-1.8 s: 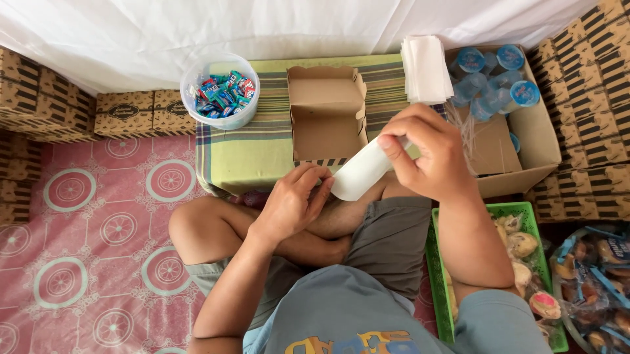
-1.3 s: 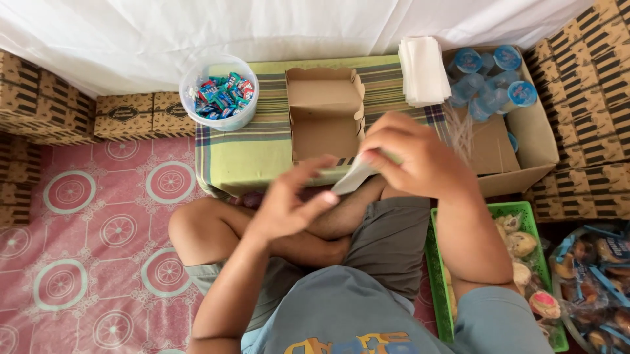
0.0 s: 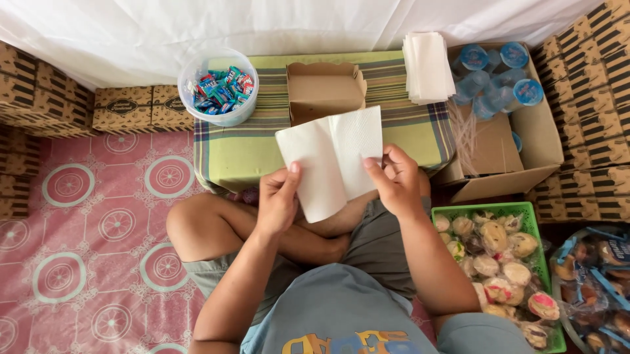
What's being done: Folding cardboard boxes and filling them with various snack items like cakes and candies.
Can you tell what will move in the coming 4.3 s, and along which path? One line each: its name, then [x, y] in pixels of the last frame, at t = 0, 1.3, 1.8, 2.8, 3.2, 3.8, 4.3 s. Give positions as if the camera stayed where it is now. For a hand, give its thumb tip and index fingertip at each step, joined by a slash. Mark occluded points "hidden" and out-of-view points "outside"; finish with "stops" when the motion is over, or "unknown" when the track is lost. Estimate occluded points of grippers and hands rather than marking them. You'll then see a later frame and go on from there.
white paper liner: [331, 162] [327, 183] [330, 193] [333, 191] [331, 184] [315, 174] [322, 172]
left hand: [295, 168]/[308, 180] [307, 179]/[307, 167] [314, 183]/[316, 176] [330, 174]/[334, 172] [325, 167]/[325, 169] [305, 155]/[302, 157] [244, 158]/[261, 115]
right hand: [364, 161]/[366, 162] [343, 185]/[350, 186] [339, 175]/[340, 175] [339, 174]/[338, 175] [340, 173]/[342, 175] [364, 170]/[366, 172] [345, 175]/[347, 172]

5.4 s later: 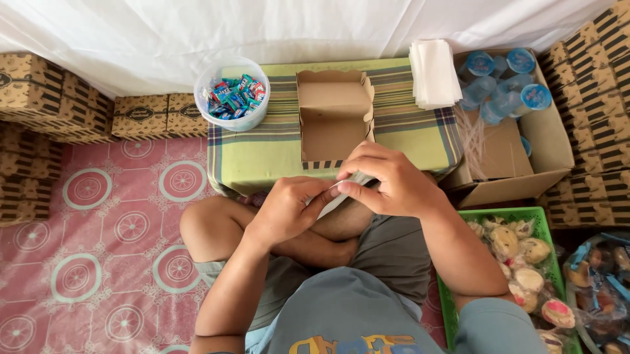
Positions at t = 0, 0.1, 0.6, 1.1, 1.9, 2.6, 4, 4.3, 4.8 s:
white paper liner: [340, 195] [340, 195] [340, 192] [347, 185] [341, 186] [334, 184] [326, 181] [327, 180] [343, 146]
left hand: [335, 191]/[340, 191] [335, 191]/[341, 191] [334, 189]/[338, 185] [319, 185]/[321, 183] [349, 203]/[339, 194] [330, 177]/[332, 184] [316, 195]/[309, 195] [311, 188]/[305, 188] [316, 150]/[305, 129]
right hand: [340, 182]/[344, 181] [341, 184]/[344, 184] [343, 183]/[343, 186] [368, 169]/[367, 172] [342, 176]/[340, 175] [363, 181]/[349, 164] [351, 189]/[354, 186] [354, 187]/[360, 184] [374, 148]/[380, 150]

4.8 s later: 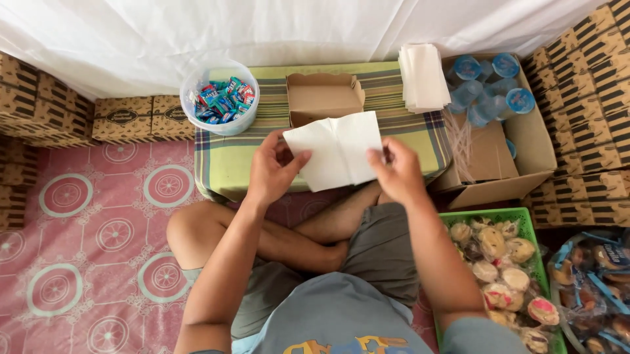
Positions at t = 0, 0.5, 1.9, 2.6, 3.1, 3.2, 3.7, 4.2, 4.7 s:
white paper liner: [336, 150] [337, 133] [334, 146] [332, 144] [329, 147] [329, 146] [326, 147] [333, 151] [335, 151]
left hand: [310, 155]/[298, 134] [314, 153]/[299, 138] [321, 150]/[315, 119] [303, 134]/[301, 129] [300, 124]/[295, 124] [299, 124]/[294, 123] [296, 123]/[290, 116] [314, 149]/[313, 140] [315, 158]/[312, 146]
right hand: [367, 153]/[372, 154] [360, 115]/[357, 102] [343, 126]/[344, 127] [345, 129]/[345, 123] [337, 121]/[339, 118] [337, 120]/[338, 117] [336, 120]/[340, 116] [337, 119]/[338, 104] [340, 115]/[339, 102]

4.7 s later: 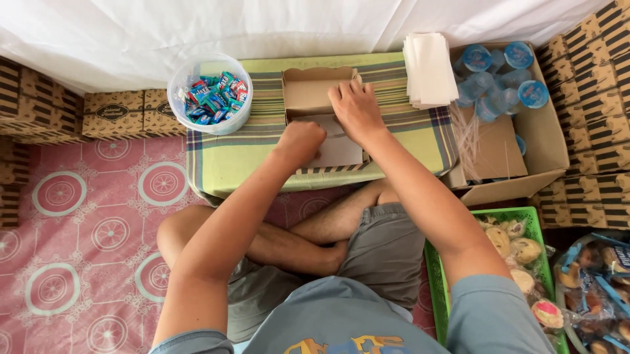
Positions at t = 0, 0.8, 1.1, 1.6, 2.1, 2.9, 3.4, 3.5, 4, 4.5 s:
white paper liner: [335, 147] [325, 142] [325, 142] [332, 147] [331, 146] [328, 144] [323, 142] [321, 141] [316, 136] [318, 137]
left hand: [314, 153]/[312, 141] [293, 108]/[303, 101] [294, 108]/[303, 102] [340, 113]/[342, 88] [343, 112]/[340, 97] [332, 113]/[334, 94] [304, 116]/[318, 97] [303, 119]/[315, 97] [298, 111]/[309, 96] [296, 114]/[309, 98]
right hand: [340, 110]/[339, 96] [349, 103]/[338, 95] [350, 106]/[341, 96] [350, 137]/[356, 135] [336, 147]/[360, 134] [333, 140]/[353, 128] [334, 140]/[351, 132] [335, 140]/[351, 132] [303, 167]/[315, 135] [296, 173]/[312, 139]

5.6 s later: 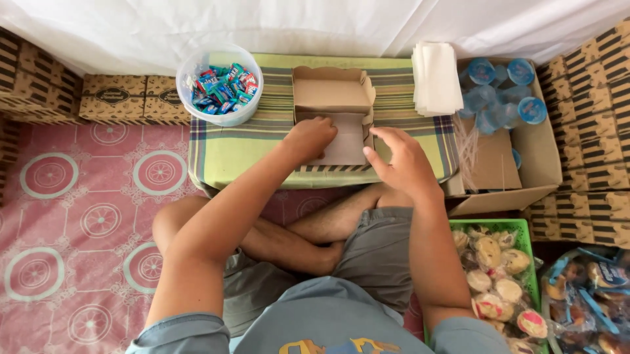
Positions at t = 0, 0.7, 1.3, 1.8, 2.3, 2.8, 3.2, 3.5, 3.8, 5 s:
left hand: [318, 154]/[324, 136] [336, 160]/[348, 138] [337, 162]/[351, 139] [330, 163]/[343, 139] [332, 160]/[337, 142] [344, 154]/[351, 136] [320, 157]/[327, 142] [314, 161]/[323, 141] [311, 161]/[323, 141] [307, 115]/[318, 87]
right hand: [365, 149]/[370, 129] [369, 160]/[375, 146] [369, 161]/[374, 152] [369, 162]/[374, 150] [368, 161]/[376, 146] [366, 162]/[376, 146] [366, 160]/[376, 143] [363, 161]/[373, 143] [362, 161]/[374, 143] [357, 120]/[357, 87]

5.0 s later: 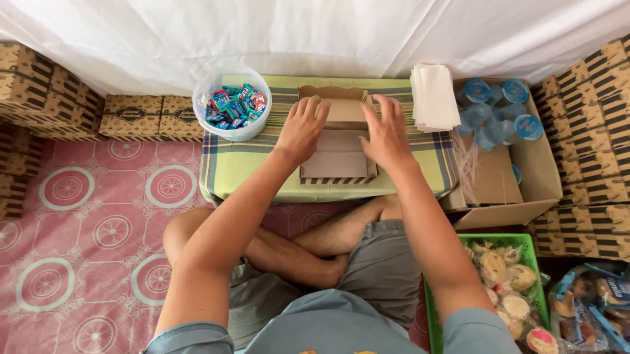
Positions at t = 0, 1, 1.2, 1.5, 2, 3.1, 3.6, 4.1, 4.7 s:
left hand: [314, 131]/[325, 105] [316, 129]/[317, 118] [316, 130]/[317, 117] [317, 131]/[316, 118] [322, 138]/[326, 115] [323, 173]/[326, 149] [324, 171]/[328, 150] [296, 145]/[293, 133] [297, 152]/[301, 142]
right hand: [362, 136]/[362, 105] [357, 134]/[357, 107] [358, 134]/[358, 108] [357, 134]/[358, 109] [351, 141]/[355, 122] [329, 169]/[345, 164] [329, 169]/[344, 163] [331, 171]/[344, 162] [321, 159]/[319, 157]

